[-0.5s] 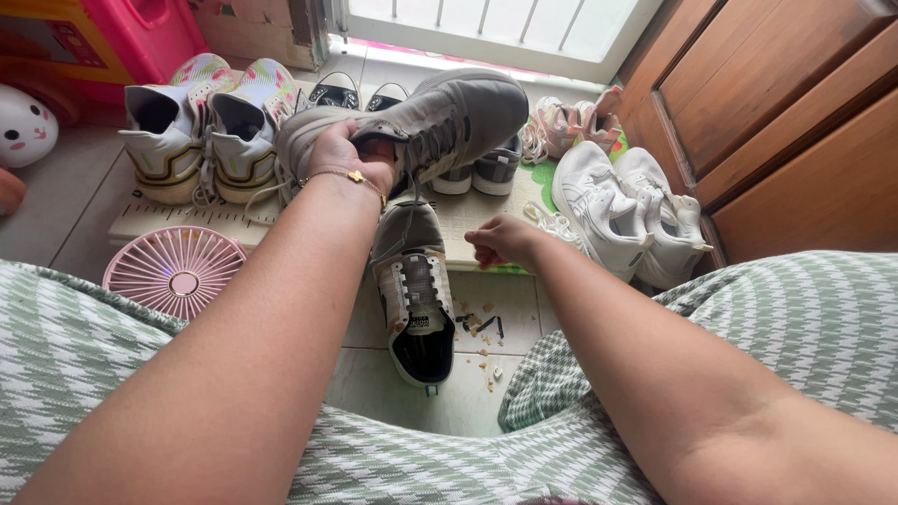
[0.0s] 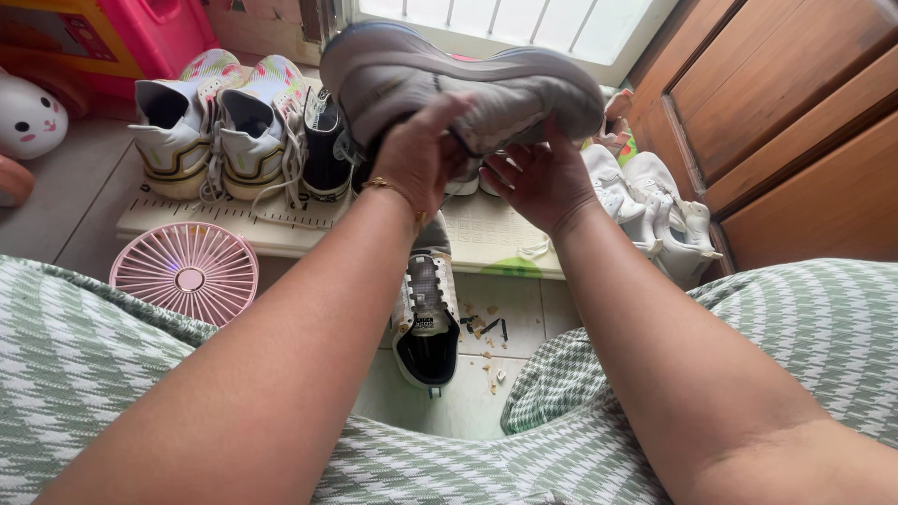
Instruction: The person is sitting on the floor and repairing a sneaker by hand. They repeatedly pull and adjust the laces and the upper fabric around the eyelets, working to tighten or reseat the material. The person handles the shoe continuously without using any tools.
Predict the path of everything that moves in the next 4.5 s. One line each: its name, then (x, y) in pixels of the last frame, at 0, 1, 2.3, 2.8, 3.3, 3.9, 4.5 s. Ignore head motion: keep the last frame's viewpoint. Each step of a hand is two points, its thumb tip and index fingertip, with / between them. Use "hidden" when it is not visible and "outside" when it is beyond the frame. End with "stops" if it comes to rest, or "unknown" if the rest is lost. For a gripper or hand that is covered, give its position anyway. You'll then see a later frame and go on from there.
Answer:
gray and white laced sneaker: (460, 101) (423, 119) (423, 98) (426, 121) (426, 126) (409, 139) (428, 139)
left hand: (458, 103)/(463, 111) (464, 157)/(467, 177) (421, 132)/(431, 122) (433, 158)/(444, 135) (420, 164)/(432, 150) (415, 151)/(410, 139) (431, 135)/(433, 129)
right hand: (557, 114)/(518, 133) (477, 100)/(496, 98) (429, 134)/(433, 125) (463, 83)/(458, 82) (503, 61)/(488, 37) (440, 125)/(444, 130) (438, 136)/(438, 136)

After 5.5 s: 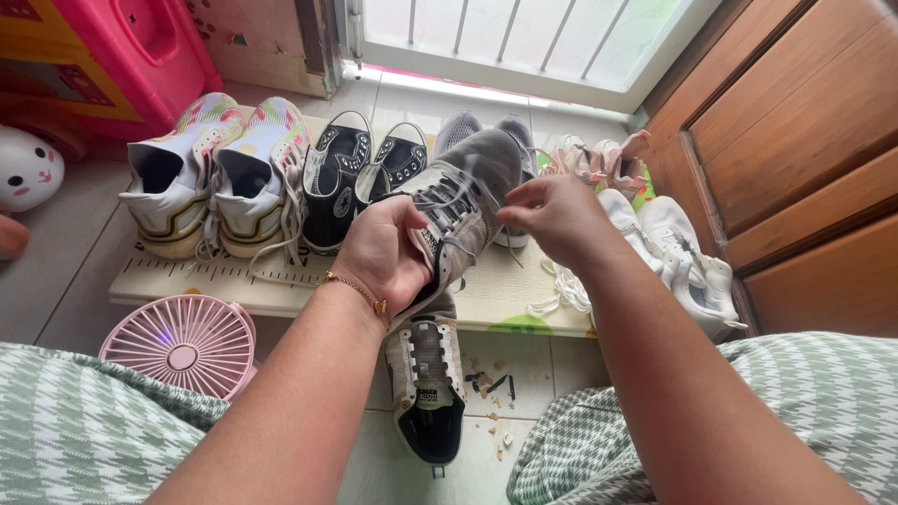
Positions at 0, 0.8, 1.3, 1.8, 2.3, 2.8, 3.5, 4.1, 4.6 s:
gray and white laced sneaker: (442, 217) (448, 210) (442, 226) (444, 217) (448, 238) (446, 255) (437, 242) (438, 211) (428, 195)
left hand: (420, 213)/(448, 197) (412, 195)/(445, 192) (408, 198)/(444, 195) (410, 196)/(443, 200) (421, 199)/(455, 200) (426, 205)/(462, 212) (418, 198)/(455, 197) (398, 174)/(448, 174) (427, 223)/(439, 190)
right hand: (497, 215)/(500, 199) (477, 186)/(481, 196) (479, 175)/(486, 176) (506, 180)/(508, 179) (490, 184)/(488, 190) (446, 217)/(451, 207) (464, 207)/(458, 181) (484, 173)/(487, 155) (460, 198)/(454, 192)

